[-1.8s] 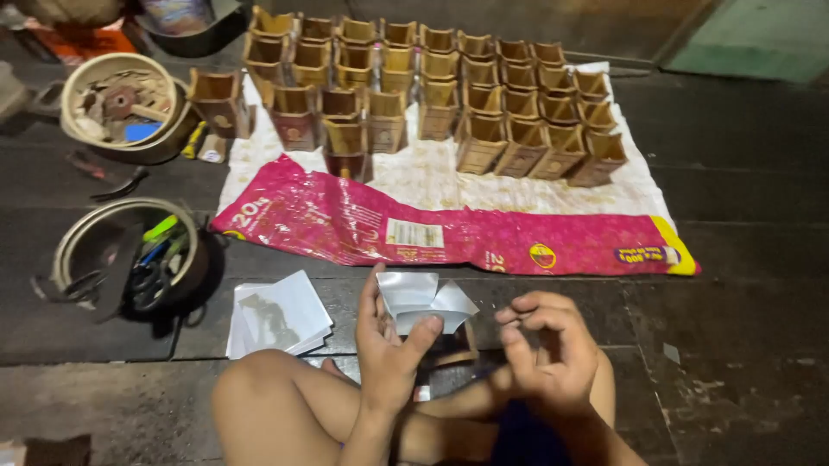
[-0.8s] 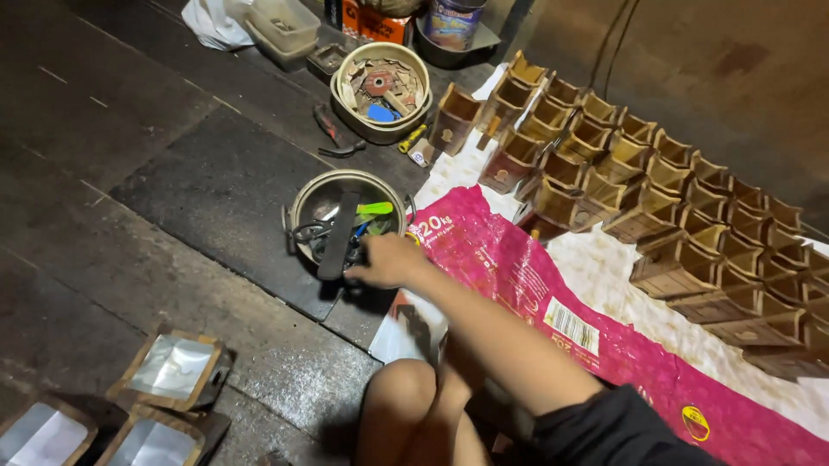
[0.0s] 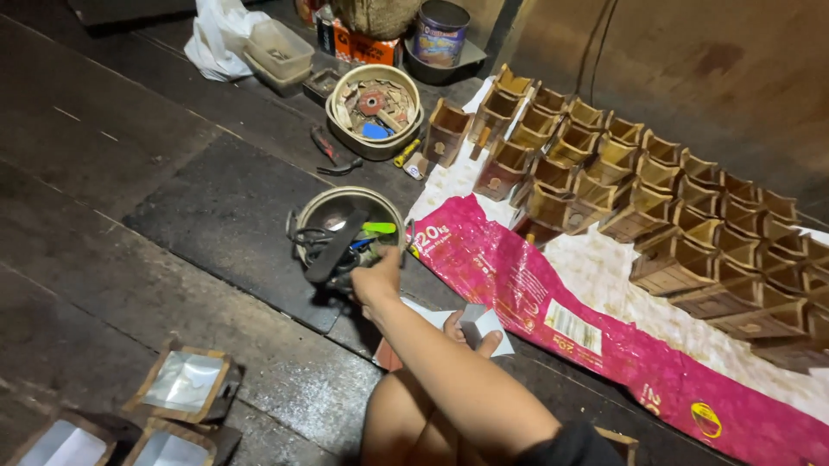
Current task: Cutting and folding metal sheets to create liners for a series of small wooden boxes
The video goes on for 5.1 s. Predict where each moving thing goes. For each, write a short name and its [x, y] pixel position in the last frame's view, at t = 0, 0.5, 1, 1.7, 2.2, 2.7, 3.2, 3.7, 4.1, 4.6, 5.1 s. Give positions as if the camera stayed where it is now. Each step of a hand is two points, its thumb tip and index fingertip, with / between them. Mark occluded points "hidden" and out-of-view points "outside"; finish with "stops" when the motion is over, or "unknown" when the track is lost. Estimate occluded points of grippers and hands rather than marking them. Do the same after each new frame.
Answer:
folded metal sheet liner: [477, 328] [461, 331] [446, 334] [625, 399] [694, 455] [704, 461] outside outside outside outside outside
black-handled scissors: [350, 269] [439, 335] [459, 407] outside outside outside outside outside outside outside outside
left hand: [449, 321]/[434, 308] [463, 315]/[448, 307] [454, 328]/[445, 331] [646, 421]/[592, 344] outside/[660, 390] outside/[673, 398] outside/[688, 409] outside/[702, 418] outside/[704, 416] outside/[714, 423] outside/[720, 431]
right hand: [352, 272]/[377, 253] [463, 352]/[452, 345] [484, 450]/[479, 417] outside outside outside outside outside outside outside outside

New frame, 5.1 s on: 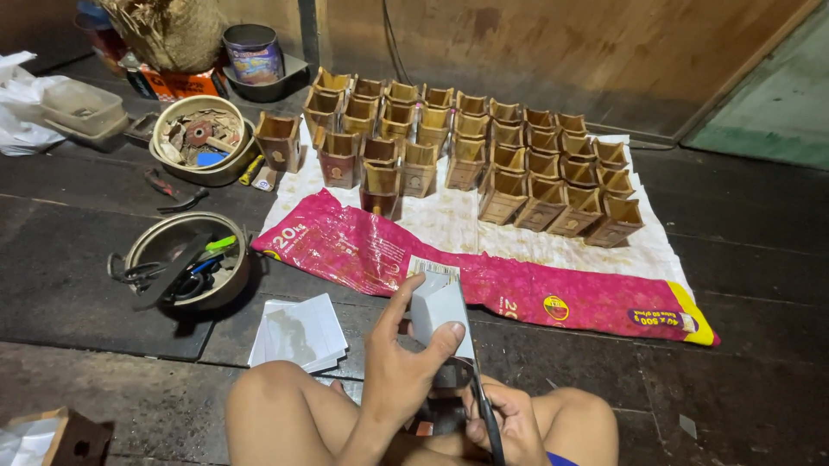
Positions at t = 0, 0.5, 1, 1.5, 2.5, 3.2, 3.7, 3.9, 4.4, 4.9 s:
black-handled scissors: [477, 375] [499, 357] [522, 356] [558, 338] [512, 364] [493, 386] stops
left hand: [456, 327]/[427, 278] [440, 316]/[421, 280] [433, 326]/[407, 285] [460, 338]/[419, 283] [404, 291]/[447, 312] [461, 338]/[411, 282] [470, 342]/[416, 286] stops
right hand: [468, 420]/[483, 427] [490, 419]/[476, 415] [476, 364]/[496, 353] [504, 375]/[515, 362] [509, 420]/[499, 427] [488, 417]/[483, 422] [483, 438]/[474, 423] [489, 411]/[478, 415] [489, 399]/[477, 410] outside/[477, 425]

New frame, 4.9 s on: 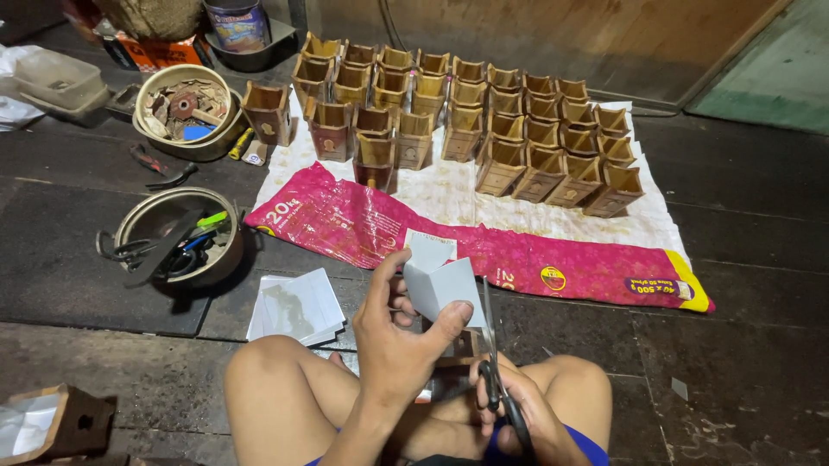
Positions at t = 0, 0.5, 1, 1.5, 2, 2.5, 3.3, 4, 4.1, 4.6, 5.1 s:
folded metal sheet liner: [442, 281] [456, 330] [450, 327] [438, 304] [441, 307] [440, 309] [447, 310] [459, 314] stops
black-handled scissors: [492, 351] [510, 341] [509, 361] [485, 365] [486, 368] [491, 368] [493, 371] [502, 368] [503, 370] [505, 372] [521, 356]
left hand: [462, 307]/[412, 255] [461, 347]/[437, 291] [458, 369]/[463, 362] [443, 337]/[451, 340] [450, 341]/[456, 345] [450, 345]/[454, 348] [458, 344]/[460, 350] [468, 354]/[471, 358] [468, 356]/[471, 360] [467, 359]/[474, 362] [459, 357]/[468, 357]
right hand: [498, 434]/[473, 391] [521, 428]/[498, 397] [503, 359]/[483, 390] [484, 402]/[487, 410] [479, 389]/[475, 408] [477, 386]/[472, 403] [508, 449]/[511, 444] [519, 449]/[512, 445] [517, 449]/[514, 445] [510, 446]/[519, 444] [539, 443]/[516, 445]

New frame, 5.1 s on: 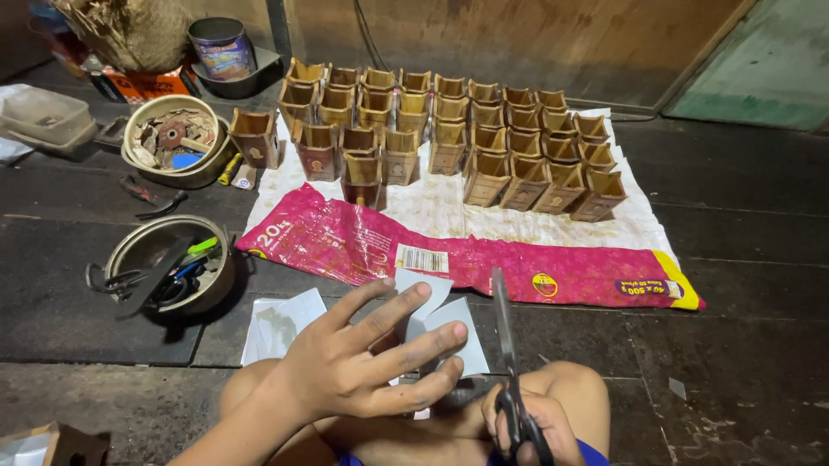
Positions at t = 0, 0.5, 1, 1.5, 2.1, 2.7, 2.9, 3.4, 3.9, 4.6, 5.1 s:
folded metal sheet liner: [440, 325] [447, 330] [448, 331] [449, 333] [458, 341] [462, 341] [460, 339] [458, 342] [462, 348] [452, 352] [439, 359]
black-handled scissors: [510, 365] [497, 384] [498, 384] [499, 387] [504, 389] [507, 388] [505, 386] [501, 391] [496, 401] [520, 356] [556, 354]
left hand: [445, 369]/[453, 369] [455, 366]/[459, 370] [462, 373]/[462, 376] [459, 374]/[460, 380] [470, 384]/[472, 388] [471, 385]/[479, 383] [469, 382]/[477, 378] [461, 380]/[478, 382] [471, 395]/[479, 390] [444, 389]/[452, 384] [417, 356]/[392, 339]
right hand: [530, 450]/[510, 454] [505, 445]/[516, 457] [554, 451]/[515, 460] [500, 441]/[516, 458] [491, 437]/[499, 454] [486, 433]/[488, 448] [496, 424]/[494, 438] [512, 395]/[505, 407] [521, 367]/[510, 374] [517, 381]/[503, 375] [542, 394]/[536, 375]

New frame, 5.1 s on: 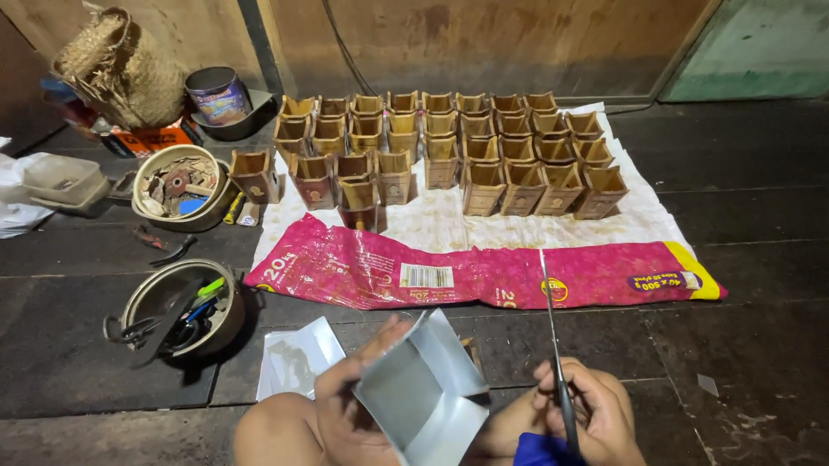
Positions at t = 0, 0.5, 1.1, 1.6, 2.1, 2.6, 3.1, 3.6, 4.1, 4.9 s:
folded metal sheet liner: [422, 391] [435, 390] [452, 390] [456, 389] [459, 387] [457, 388] [467, 389] [464, 385] [455, 381] [423, 363]
black-handled scissors: [558, 368] [518, 384] [522, 400] [523, 401] [523, 404] [533, 396] [525, 404] [522, 404] [517, 407] [495, 409]
right hand: [547, 411]/[541, 390] [512, 418]/[530, 433] [526, 435]/[540, 445] [533, 444]/[542, 452] [532, 434]/[550, 465] [550, 446]/[549, 461] [512, 431]/[536, 453] [510, 428]/[549, 456] [505, 422]/[555, 457] [501, 441]/[522, 447]

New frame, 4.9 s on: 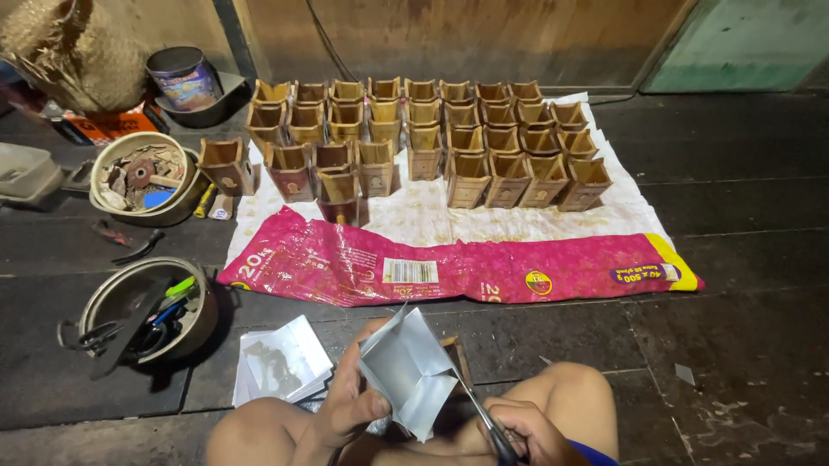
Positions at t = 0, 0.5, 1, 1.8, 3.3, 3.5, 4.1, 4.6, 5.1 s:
folded metal sheet liner: [408, 370] [400, 372] [400, 368] [429, 354] [469, 356] [476, 310] [450, 336] [422, 339] [415, 351]
black-handled scissors: [483, 414] [463, 386] [504, 341] [475, 324] stops
small wooden box: [455, 359] [455, 359] [455, 359] hidden [436, 368] [441, 358] [408, 341] [404, 341] [407, 373]
left hand: [387, 398]/[404, 326] [380, 400]/[398, 329] [378, 397]/[392, 328] [420, 395]/[410, 321] [419, 391]/[410, 338] [424, 396]/[418, 337] [426, 377]/[379, 334] [388, 336]/[383, 324] [389, 351]/[387, 356]
right hand: [490, 448]/[511, 452] [512, 427]/[496, 443] [512, 358]/[525, 346] [463, 389]/[456, 325] [473, 396]/[473, 341] [471, 348]/[489, 295] [446, 376]/[457, 315] [427, 376]/[429, 310] [424, 382]/[415, 323]

